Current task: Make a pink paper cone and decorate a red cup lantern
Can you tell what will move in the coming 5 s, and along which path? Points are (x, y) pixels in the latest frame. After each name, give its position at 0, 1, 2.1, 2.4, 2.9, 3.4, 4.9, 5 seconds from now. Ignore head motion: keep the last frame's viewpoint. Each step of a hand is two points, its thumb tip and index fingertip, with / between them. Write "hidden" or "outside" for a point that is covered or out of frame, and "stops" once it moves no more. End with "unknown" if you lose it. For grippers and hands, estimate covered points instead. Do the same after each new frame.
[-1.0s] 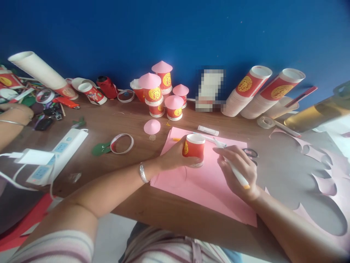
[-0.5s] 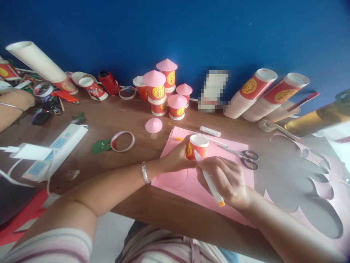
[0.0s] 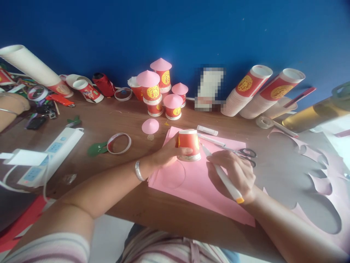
white utility knife with orange end: (224, 178) (216, 187) (214, 186) (214, 185) (217, 190) (216, 190) (211, 187) (211, 187)
left hand: (195, 151)/(196, 148) (188, 138)/(193, 140) (189, 139)/(193, 139) (189, 139)/(193, 140) (190, 139)/(193, 140) (189, 139)/(194, 139) (190, 141)/(192, 137) (190, 141)/(192, 137)
right hand: (210, 161)/(208, 162) (201, 168)/(200, 172) (200, 169)/(200, 173) (201, 167)/(199, 172) (201, 170)/(200, 177) (201, 170)/(199, 175) (198, 168)/(197, 172) (197, 169)/(196, 172)

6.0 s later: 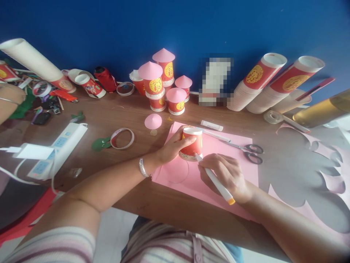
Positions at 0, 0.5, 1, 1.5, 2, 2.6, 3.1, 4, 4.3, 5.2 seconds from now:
white utility knife with orange end: (217, 182) (215, 181) (216, 188) (215, 186) (213, 184) (214, 185) (216, 188) (209, 192) (209, 192) (212, 187)
left hand: (194, 136)/(196, 132) (195, 137)/(196, 133) (194, 135)/(196, 135) (195, 136)/(197, 132) (194, 136)/(196, 133) (194, 136)/(196, 134) (194, 136)/(196, 134) (197, 139)/(193, 129) (198, 139)/(193, 130) (201, 142)/(193, 131)
right hand: (204, 164)/(202, 169) (203, 163)/(200, 167) (202, 167)/(200, 173) (202, 166)/(200, 171) (201, 166)/(199, 172) (203, 166)/(200, 172) (202, 168)/(200, 174) (197, 174)/(195, 182) (195, 175)/(195, 184) (199, 168)/(197, 171)

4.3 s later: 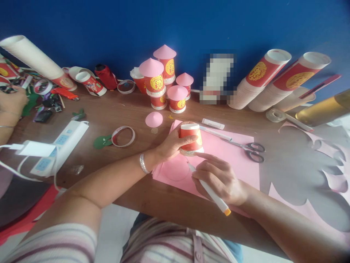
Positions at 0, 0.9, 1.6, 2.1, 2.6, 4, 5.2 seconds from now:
white utility knife with orange end: (210, 190) (213, 184) (215, 188) (210, 187) (211, 187) (216, 179) (213, 179)
right hand: (196, 173)/(196, 182) (200, 165)/(198, 169) (201, 168)/(199, 172) (199, 171)/(196, 175) (199, 171)/(196, 176) (205, 162)/(201, 167) (202, 163)/(199, 165)

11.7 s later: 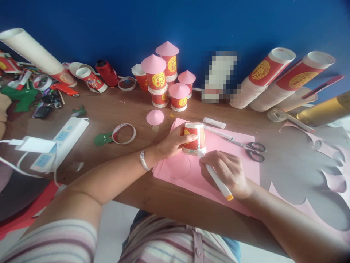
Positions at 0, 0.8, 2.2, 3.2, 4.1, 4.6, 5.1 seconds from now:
white utility knife with orange end: (216, 178) (219, 182) (217, 176) (218, 176) (220, 183) (214, 185) (212, 185)
right hand: (205, 161)/(202, 165) (205, 162)/(203, 166) (206, 159)/(203, 163) (206, 158)/(204, 162) (207, 163)/(203, 168) (202, 167)/(200, 173) (201, 168)/(198, 173)

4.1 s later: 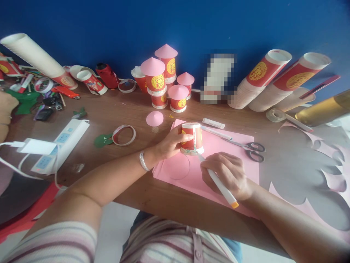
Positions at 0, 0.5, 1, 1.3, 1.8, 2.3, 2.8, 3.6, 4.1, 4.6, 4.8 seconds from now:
white utility knife with orange end: (219, 183) (213, 185) (211, 185) (211, 188) (210, 190) (212, 189) (215, 180) stops
left hand: (195, 137)/(199, 130) (196, 136)/(200, 133) (195, 136)/(198, 134) (193, 134)/(196, 122) (197, 133)/(196, 124) (200, 136)/(201, 132) stops
right hand: (207, 163)/(203, 169) (202, 167)/(199, 173) (200, 168)/(197, 174) (199, 171)/(197, 175) (197, 173)/(195, 178) (198, 172)/(197, 176) (201, 163)/(200, 165) (203, 162)/(200, 165) stops

